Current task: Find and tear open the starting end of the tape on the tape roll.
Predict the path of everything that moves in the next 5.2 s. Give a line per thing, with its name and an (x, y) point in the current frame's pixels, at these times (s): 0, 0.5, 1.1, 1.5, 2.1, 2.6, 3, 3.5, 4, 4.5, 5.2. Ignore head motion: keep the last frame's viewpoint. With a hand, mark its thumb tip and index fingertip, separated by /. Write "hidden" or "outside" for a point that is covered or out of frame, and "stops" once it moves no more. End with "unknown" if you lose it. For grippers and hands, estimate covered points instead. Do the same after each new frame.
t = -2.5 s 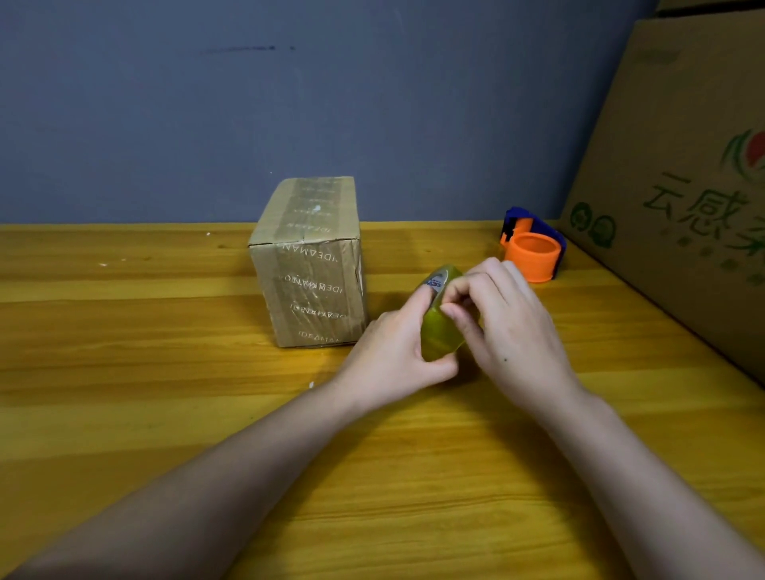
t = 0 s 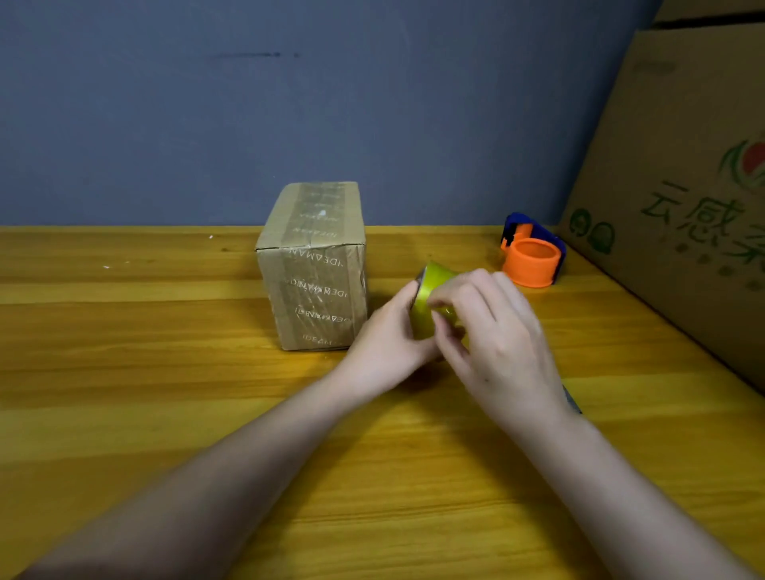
yellowish clear tape roll: (432, 301) (440, 303) (455, 321) (463, 309) (458, 295) (434, 348) (423, 332) (424, 332) (431, 340) stops
left hand: (455, 343)/(445, 310) (464, 344)/(448, 315) (481, 345)/(459, 338) (491, 315)/(476, 321) (494, 273)/(463, 307) (455, 303)/(452, 339) (435, 296)/(451, 319) (437, 302)/(449, 323) (443, 307)/(450, 334) (464, 333)/(448, 337) (452, 327)/(451, 336)
right hand: (440, 312)/(436, 303) (443, 302)/(446, 273) (485, 283)/(489, 252) (493, 278)/(503, 276) (496, 246)/(512, 246) (508, 193)/(517, 186) (475, 287)/(478, 259) (463, 285)/(468, 288) (487, 243)/(472, 278) (464, 260)/(477, 273) (500, 209)/(508, 232)

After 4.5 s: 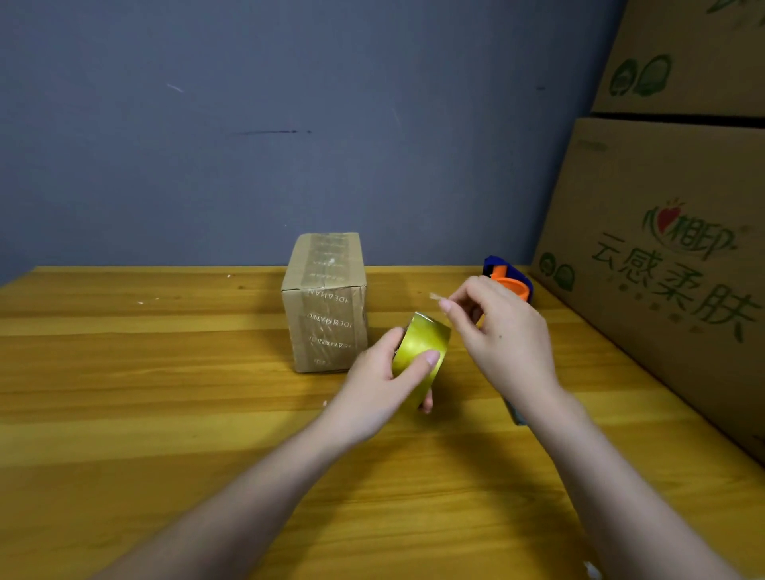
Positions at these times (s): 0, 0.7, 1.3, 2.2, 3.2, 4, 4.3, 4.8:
yellowish clear tape roll: (420, 359) (417, 361) (402, 363) (414, 391) stops
left hand: (440, 352)/(430, 357) (431, 347)/(431, 355) (421, 322)/(420, 344) (424, 275)/(414, 260) (423, 243)/(411, 260) (422, 248)/(415, 265) (421, 250)/(417, 265) (417, 256)/(418, 267)
right hand: (441, 299)/(451, 309) (465, 262)/(472, 278) (449, 253)/(463, 266) (426, 244)/(436, 255) (449, 265)/(470, 251) (444, 270)/(442, 260) (445, 271)/(440, 257) (443, 268)/(441, 265)

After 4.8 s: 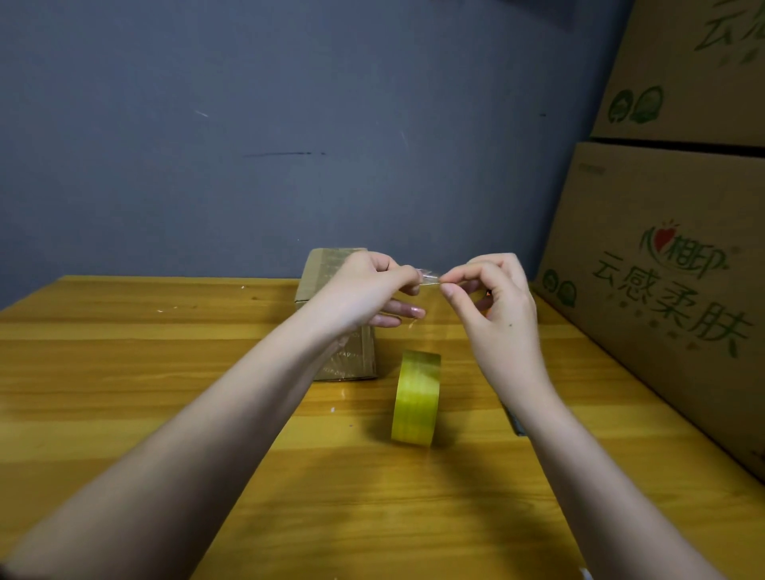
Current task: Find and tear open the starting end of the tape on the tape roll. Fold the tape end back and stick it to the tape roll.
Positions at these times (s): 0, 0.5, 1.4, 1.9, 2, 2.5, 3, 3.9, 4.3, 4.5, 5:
yellowish clear tape roll: (416, 398) (417, 397) (417, 400) (418, 400) (417, 399) (418, 399) (417, 395) (417, 363) (417, 355) stops
left hand: (422, 271)/(422, 281) (425, 269)/(416, 285) (426, 281)/(424, 285) (428, 288)/(430, 294) (425, 287)/(429, 292) (428, 285)/(424, 296) (431, 345)/(428, 361) (432, 348)/(432, 371) (430, 358)/(429, 373) (430, 358)/(422, 373) (432, 347)/(427, 369)
right hand: (446, 282)/(444, 279) (446, 283)/(443, 281) (446, 282)/(443, 279) (445, 283)/(445, 279) (443, 283)/(446, 271) (443, 283)/(442, 290) (443, 276)/(438, 278) (460, 290)/(452, 297) (442, 300)/(435, 306) (436, 304)/(428, 311) (447, 313)/(444, 306)

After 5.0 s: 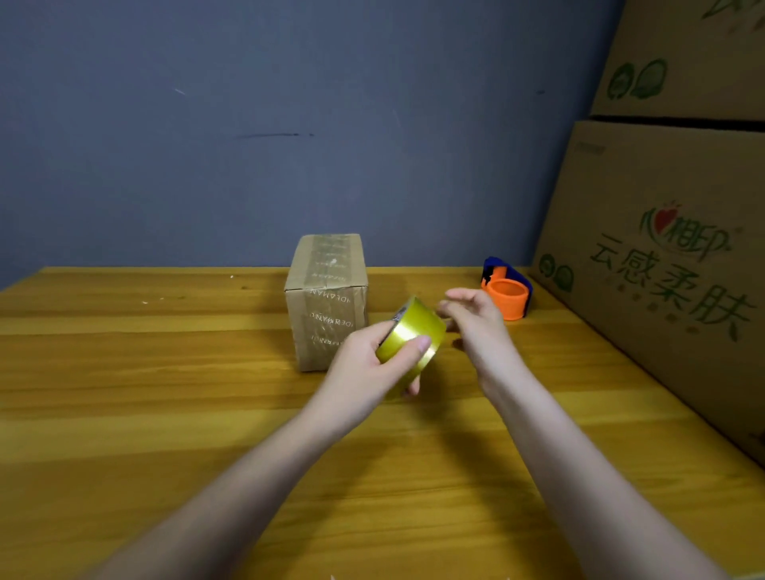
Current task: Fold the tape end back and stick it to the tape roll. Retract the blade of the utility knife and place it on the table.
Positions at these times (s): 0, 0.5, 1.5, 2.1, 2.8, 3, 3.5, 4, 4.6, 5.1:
yellowish clear tape roll: (410, 341) (396, 344) (435, 375) (453, 348) (451, 279) (451, 283) (449, 288) (449, 298) stops
black and silver utility knife: (511, 387) (511, 387) (511, 387) (511, 387) (511, 387) (511, 387) (511, 387) (558, 373) (543, 372) (436, 307)
left hand: (429, 336)/(423, 359) (444, 391)/(432, 320) (456, 423)/(446, 377) (482, 366)/(468, 344) (469, 296)/(463, 282) (459, 300)/(460, 289) (467, 309)/(464, 288) (505, 360)/(512, 352) (492, 330)/(507, 336) (434, 331)/(437, 347)
right hand: (443, 300)/(440, 293) (401, 292)/(401, 280) (416, 285)/(391, 322) (468, 259)/(409, 292) (476, 279)/(480, 269) (471, 291)/(474, 282) (474, 296)/(480, 285) (512, 338)/(503, 346) (486, 354)/(495, 337) (412, 316)/(420, 296)

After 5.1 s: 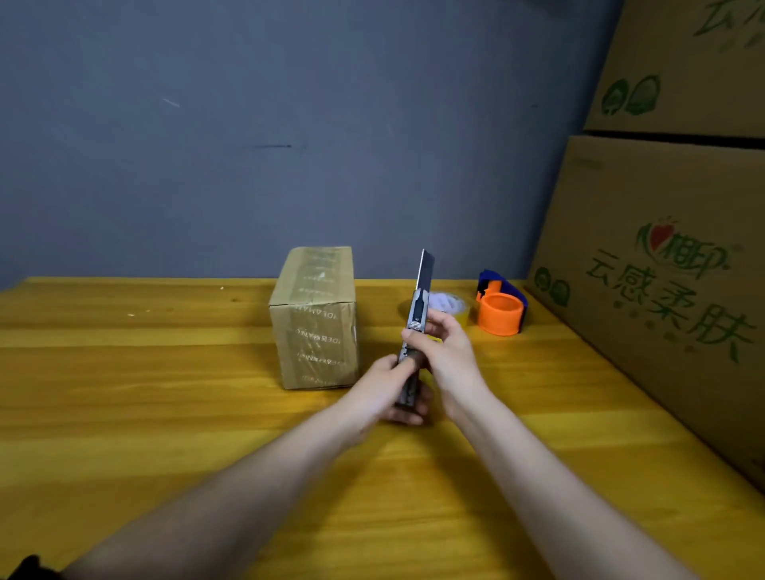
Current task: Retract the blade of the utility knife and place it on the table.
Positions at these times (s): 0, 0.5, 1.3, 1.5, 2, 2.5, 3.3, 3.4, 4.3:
black and silver utility knife: (415, 335) (419, 344) (420, 353) (418, 352) (414, 348) (408, 352) (408, 347) (407, 348) (406, 316)
left hand: (424, 349)/(428, 366) (408, 348)/(408, 384) (420, 357)/(428, 374) (415, 367)/(430, 371) (415, 361)/(429, 359) (415, 385)/(433, 364) (415, 375)/(422, 359) (416, 378)/(417, 360) (413, 343)/(404, 327)
right hand: (403, 333)/(412, 311) (417, 329)/(404, 333) (416, 335)/(411, 330) (408, 345)/(410, 326) (405, 342)/(398, 347) (395, 363)/(395, 349) (405, 355)/(398, 341) (406, 354)/(404, 330) (405, 326)/(403, 318)

